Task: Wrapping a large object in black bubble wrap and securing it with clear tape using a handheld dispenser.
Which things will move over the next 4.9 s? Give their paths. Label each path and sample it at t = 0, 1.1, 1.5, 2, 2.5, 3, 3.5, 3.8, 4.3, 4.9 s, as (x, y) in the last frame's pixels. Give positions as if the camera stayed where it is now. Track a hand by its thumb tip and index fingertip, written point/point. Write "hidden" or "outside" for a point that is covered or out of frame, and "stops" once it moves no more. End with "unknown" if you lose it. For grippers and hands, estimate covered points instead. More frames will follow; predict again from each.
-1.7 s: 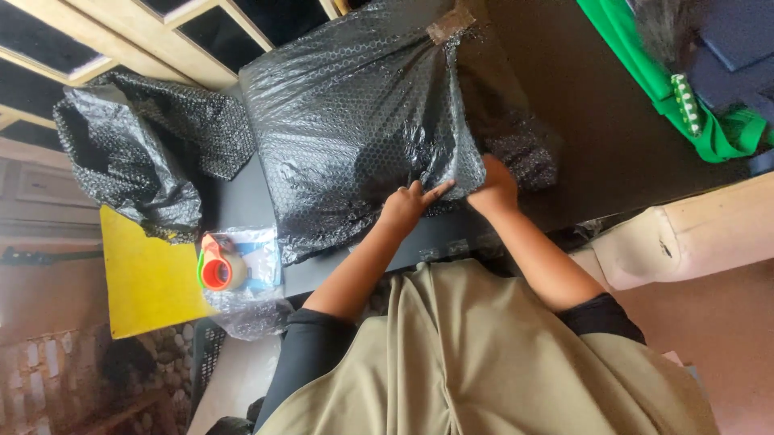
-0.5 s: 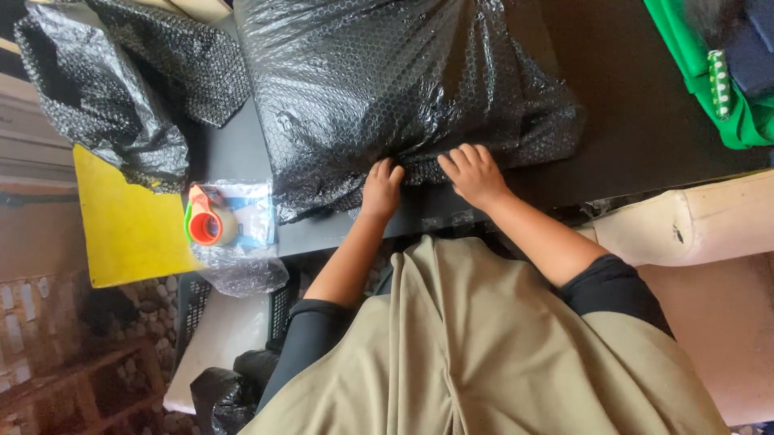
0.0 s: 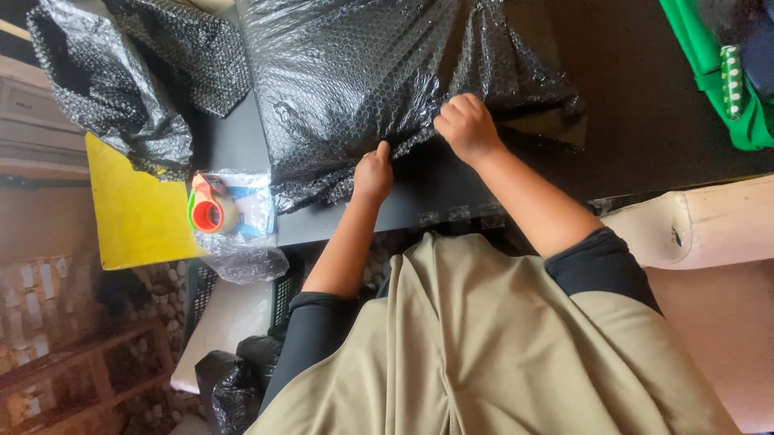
large package in black bubble wrap: (387, 79) (409, 76) (395, 75) (389, 66) (389, 60) (383, 51) (364, 60) (371, 62) (363, 66) (343, 63)
strip of clear tape: (492, 215) (492, 215) (502, 223) (415, 167) (405, 110) (409, 97) hidden hidden hidden hidden
left hand: (387, 160)/(385, 153) (409, 139)/(402, 132) (411, 133)/(404, 126) (408, 131)/(403, 126) (403, 132)/(398, 128) (397, 130)/(392, 125) (326, 181)/(312, 168) (271, 203)/(262, 202) (296, 209)/(275, 165) (285, 177)/(291, 158)
right hand: (435, 111)/(442, 123) (552, 199)/(558, 197) (504, 229)/(506, 233) (425, 183)/(432, 178) (427, 121)/(425, 112) (412, 122)/(405, 111) (402, 218)/(391, 213) (308, 201)/(297, 198) (309, 176)/(296, 169) (304, 150)/(303, 154)

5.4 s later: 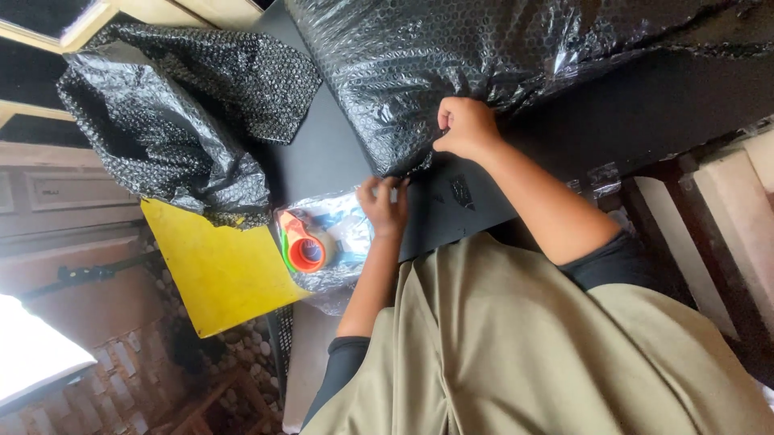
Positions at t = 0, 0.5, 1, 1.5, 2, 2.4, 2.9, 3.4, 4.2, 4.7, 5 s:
large package in black bubble wrap: (466, 48) (468, 56) (471, 62) (458, 63) (469, 60) (476, 54) (492, 38) (512, 41) (509, 50) (549, 21) (550, 12)
strip of clear tape: (603, 178) (603, 178) (603, 178) (587, 187) (408, 165) (412, 141) (408, 140) hidden hidden hidden hidden
left hand: (406, 182)/(396, 180) (399, 181)/(379, 181) (403, 178)/(384, 176) (401, 179)/(381, 178) (402, 176)/(383, 175) (403, 177)/(384, 176) (404, 179)/(382, 177) (386, 194)/(359, 195) (665, 90)/(689, 76) (691, 86)/(688, 87) (696, 79)/(696, 81)
right hand: (440, 148)/(446, 131) (427, 159)/(445, 138) (658, 186)/(653, 196) (583, 187)/(591, 190) (414, 159)/(423, 174) (421, 162)/(418, 124) (428, 179)/(415, 124) (572, 124)/(578, 84) (696, 63)/(706, 53) (725, 54)/(762, 26) (697, 94)/(664, 67)

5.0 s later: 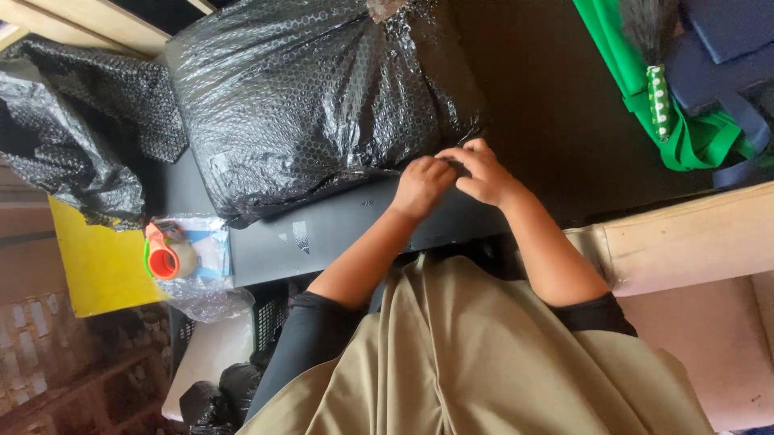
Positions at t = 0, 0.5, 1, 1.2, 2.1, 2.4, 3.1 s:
large package in black bubble wrap: (317, 103) (326, 94) (320, 98) (311, 108) (286, 117) (284, 113) (293, 114)
strip of clear tape: (392, 248) (392, 248) (392, 248) (392, 248) (392, 248) (385, 245) (394, 270)
left hand: (452, 173)/(453, 174) (447, 145)/(442, 139) (430, 144)/(435, 135) (426, 134)/(433, 126) (434, 142)/(440, 136) (437, 152)/(444, 148) (438, 146)/(445, 141)
right hand: (464, 183)/(441, 157) (459, 151)/(463, 136) (458, 125)/(466, 115) (463, 125)/(484, 111) (395, 260)/(407, 255) (395, 247)/(399, 231) (394, 274)/(399, 281)

